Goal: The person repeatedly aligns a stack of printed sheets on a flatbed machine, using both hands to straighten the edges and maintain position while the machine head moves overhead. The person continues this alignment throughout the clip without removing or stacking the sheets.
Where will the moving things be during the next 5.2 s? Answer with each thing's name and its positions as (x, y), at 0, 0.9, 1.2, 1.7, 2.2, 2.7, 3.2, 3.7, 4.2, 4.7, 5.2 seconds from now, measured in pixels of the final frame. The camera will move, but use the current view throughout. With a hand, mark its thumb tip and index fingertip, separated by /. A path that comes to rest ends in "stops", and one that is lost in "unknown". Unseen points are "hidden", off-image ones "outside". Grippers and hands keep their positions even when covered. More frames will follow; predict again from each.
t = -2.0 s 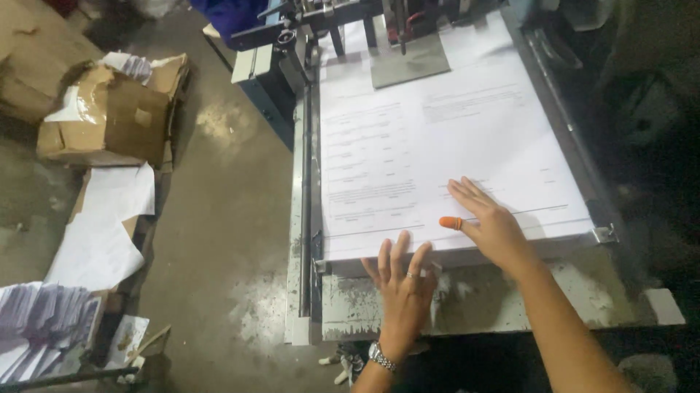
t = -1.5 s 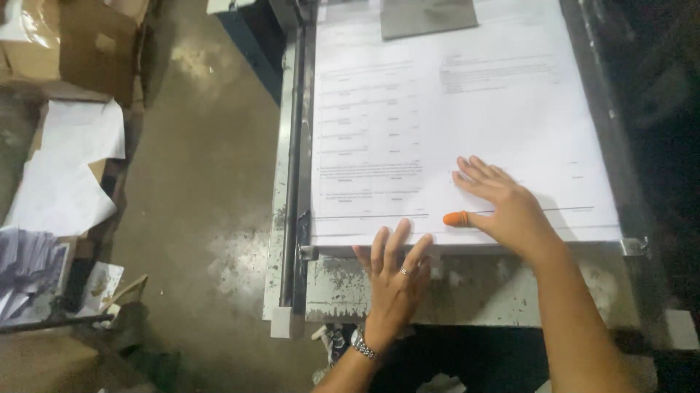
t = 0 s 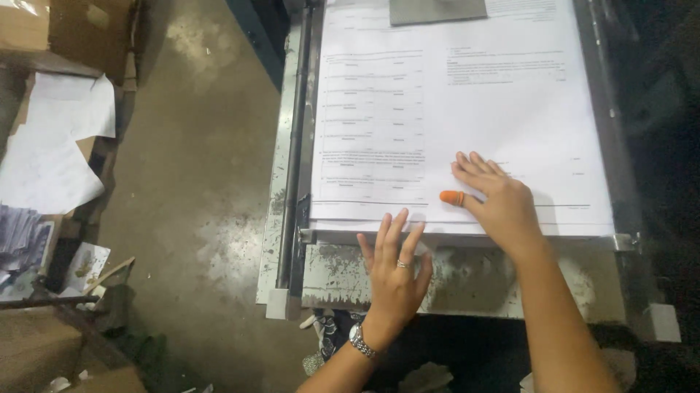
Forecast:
left hand: (425, 250)/(423, 224) (448, 252)/(431, 219) (444, 250)/(431, 221) (446, 252)/(433, 222) (439, 248)/(432, 222) (440, 248)/(431, 222) (440, 251)/(432, 222) (440, 249)/(433, 222) (443, 258)/(437, 224) (442, 256)/(441, 225) (437, 254)/(437, 227)
right hand: (444, 198)/(451, 164) (457, 183)/(451, 168) (455, 197)/(455, 164) (468, 184)/(447, 171) (452, 215)/(447, 178) (458, 201)/(452, 171) (454, 197)/(449, 179) (457, 194)/(452, 177) (449, 207)/(448, 190) (447, 210)/(447, 191) (458, 215)/(450, 191)

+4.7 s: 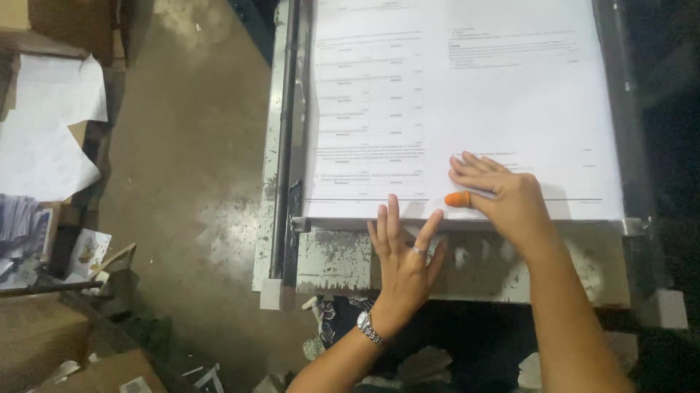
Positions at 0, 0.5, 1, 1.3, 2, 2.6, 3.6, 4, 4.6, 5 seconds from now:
printed white paper sheets: (455, 79) (458, 75) (460, 72) (462, 72) (463, 73) stops
right hand: (448, 195)/(448, 175) (459, 200)/(451, 176) (448, 204)/(447, 171) (458, 181)/(450, 170) (453, 195)/(454, 161) (450, 202)/(455, 160) (461, 182)/(458, 162) (452, 199)/(455, 168) (453, 184)/(454, 163) (448, 203)/(454, 161)

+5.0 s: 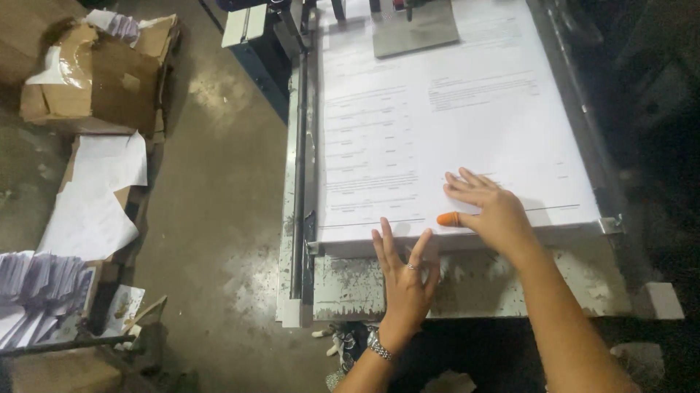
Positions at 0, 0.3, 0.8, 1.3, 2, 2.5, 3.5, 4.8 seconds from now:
right hand: (441, 223)/(443, 186) (442, 202)/(441, 185) (446, 208)/(445, 178) (445, 202)/(445, 186) (452, 220)/(454, 184) (451, 210)/(453, 184) (459, 202)/(453, 186) (454, 220)/(453, 193)

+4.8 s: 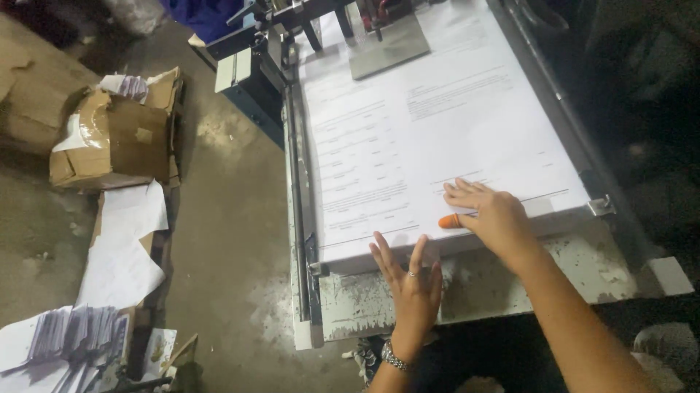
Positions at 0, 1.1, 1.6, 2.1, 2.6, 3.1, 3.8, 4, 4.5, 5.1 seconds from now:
printed white paper sheets: (424, 126) (423, 126) (424, 126) (423, 127) (424, 128) (425, 128) (428, 127) (426, 128) (429, 122) (408, 123)
right hand: (448, 224)/(443, 197) (450, 216)/(442, 194) (447, 219)/(442, 197) (441, 224)/(440, 197) (446, 221)/(444, 197) (454, 208)/(447, 193) (453, 209)/(441, 187) (439, 225)/(440, 197) (442, 224)/(441, 196) (444, 220)/(445, 194)

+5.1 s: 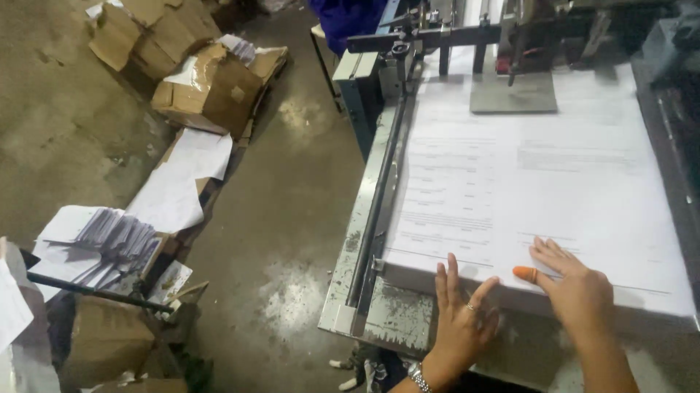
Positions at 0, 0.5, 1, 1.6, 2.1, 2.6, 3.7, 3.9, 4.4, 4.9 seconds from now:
right hand: (519, 274)/(528, 249) (515, 277)/(528, 252) (517, 281)/(529, 253) (513, 276)/(524, 250) (511, 275)/(522, 251) (508, 276)/(515, 251) (504, 273)/(512, 252) (520, 261)/(515, 249) (518, 264)/(515, 255) (507, 275)/(517, 249)

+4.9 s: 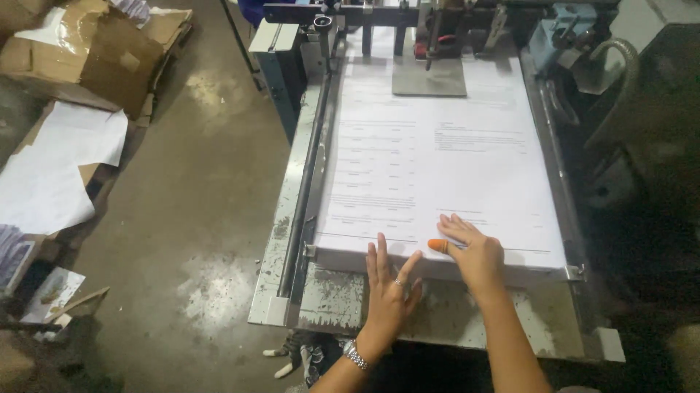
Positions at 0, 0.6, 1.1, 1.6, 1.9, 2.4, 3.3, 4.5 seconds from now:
right hand: (429, 246)/(437, 222) (428, 245)/(434, 223) (430, 245)/(437, 224) (430, 251)/(435, 224) (437, 238)/(434, 228) (446, 236)/(436, 224) (430, 244)/(438, 221) (452, 237)/(453, 208)

